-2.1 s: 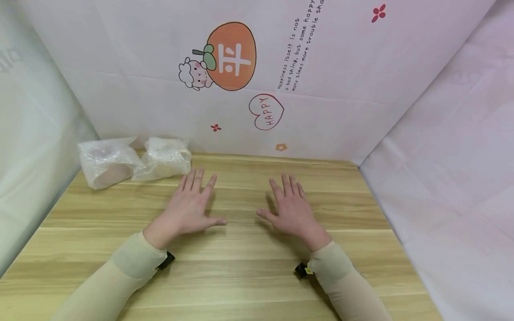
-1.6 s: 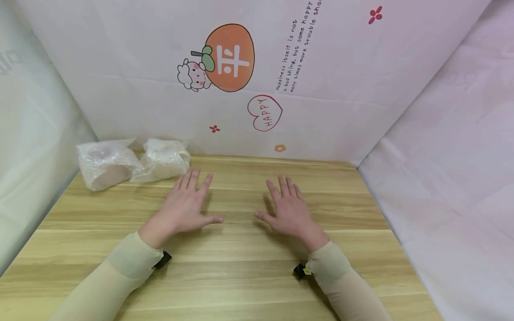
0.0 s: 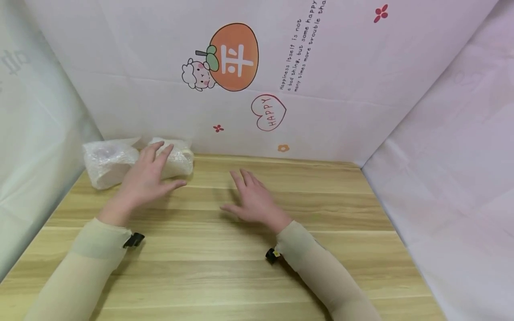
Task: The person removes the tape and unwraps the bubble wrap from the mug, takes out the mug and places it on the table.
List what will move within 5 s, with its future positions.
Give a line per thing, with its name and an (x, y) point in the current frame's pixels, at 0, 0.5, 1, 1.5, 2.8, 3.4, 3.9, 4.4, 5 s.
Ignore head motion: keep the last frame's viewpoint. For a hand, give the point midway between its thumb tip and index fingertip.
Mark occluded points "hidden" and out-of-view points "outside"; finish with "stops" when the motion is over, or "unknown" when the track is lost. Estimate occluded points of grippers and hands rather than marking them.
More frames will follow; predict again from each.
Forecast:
clear bubble wrap sheet: (175, 158) (175, 158) (175, 158) (175, 158) (169, 156) (178, 160) (189, 164) (198, 170) (213, 178)
left hand: (183, 164) (174, 160) (170, 159) (169, 159) (169, 155) (176, 159) (186, 163) (196, 168) (212, 177)
right hand: (231, 188) (219, 178) (209, 173) (197, 167) (188, 160) (196, 163) (208, 167) (218, 173) (233, 181)

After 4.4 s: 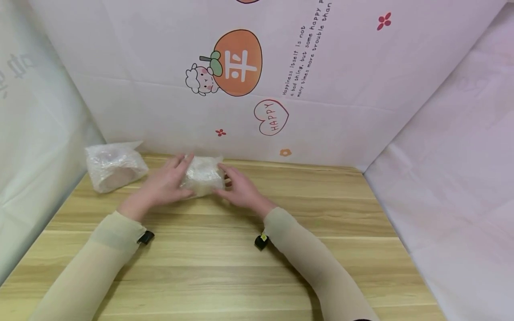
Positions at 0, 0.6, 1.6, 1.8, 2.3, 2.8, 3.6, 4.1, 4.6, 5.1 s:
clear bubble wrap sheet: (202, 176) (217, 184) (239, 199) (242, 201) stops
left hand: (199, 173) (214, 182) (234, 198) (237, 201) (242, 206) stops
right hand: (220, 177) (235, 186) (258, 201) (261, 204) (267, 210) (265, 211) (257, 225) (255, 226) (257, 223) (256, 221)

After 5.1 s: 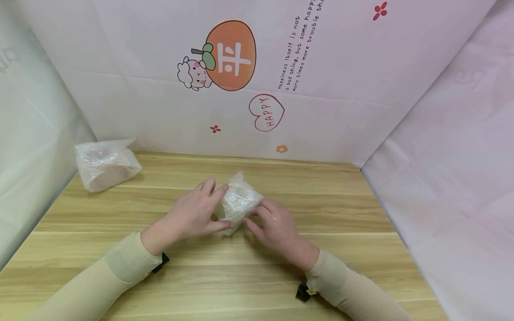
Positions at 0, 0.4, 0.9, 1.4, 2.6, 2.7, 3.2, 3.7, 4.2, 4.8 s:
right hand: (252, 218) (251, 217) (250, 221) (249, 221) (272, 217) (272, 216) (273, 214) (271, 216) (272, 202) (257, 203)

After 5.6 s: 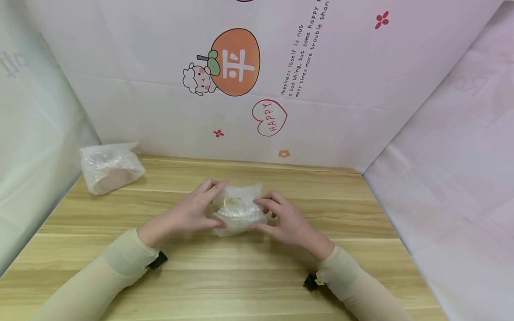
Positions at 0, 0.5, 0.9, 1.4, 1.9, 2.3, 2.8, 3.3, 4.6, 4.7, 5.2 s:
clear bubble wrap sheet: (239, 210) (240, 207) (241, 206) (240, 205) (240, 205) (240, 206) (239, 208) (240, 216) (239, 224) stops
left hand: (232, 202) (230, 203) (231, 210) (231, 212) (232, 214) (233, 208) (232, 210) (233, 211) (232, 210) (232, 210) (231, 191)

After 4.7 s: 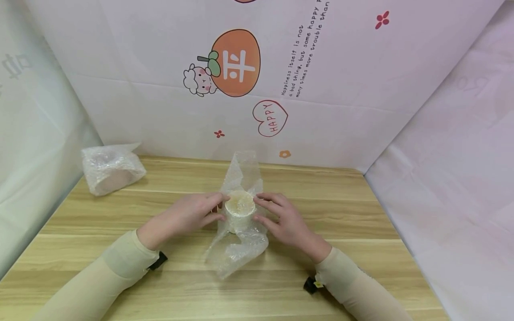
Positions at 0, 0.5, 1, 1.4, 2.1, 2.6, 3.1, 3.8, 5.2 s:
clear bubble wrap sheet: (239, 225) (240, 225) (240, 226) (240, 226) (240, 227) (240, 227) (242, 230) (243, 235) (251, 241)
left hand: (232, 211) (231, 192) (238, 190) (236, 189) (232, 189) (236, 194) (236, 194) (236, 194) (236, 189)
right hand: (259, 210) (259, 210) (259, 210) (259, 210) (259, 210) (261, 210) (273, 209) (269, 216) (266, 206)

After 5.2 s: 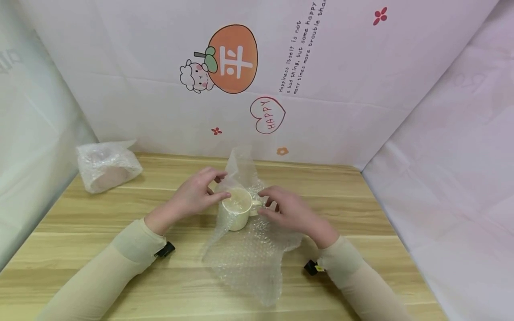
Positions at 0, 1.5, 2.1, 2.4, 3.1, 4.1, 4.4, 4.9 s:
clear bubble wrap sheet: (248, 238) (248, 235) (241, 231) (239, 230) stops
cream mug: (237, 209) (237, 209) (237, 209) (237, 208) (238, 205) (237, 206) (239, 206) (263, 185)
left hand: (234, 186) (221, 207) (188, 199) (177, 199) (183, 183) (223, 230) stops
right hand: (263, 204) (259, 207) (258, 207) (258, 209) (258, 211) (259, 214) (261, 212) (285, 192)

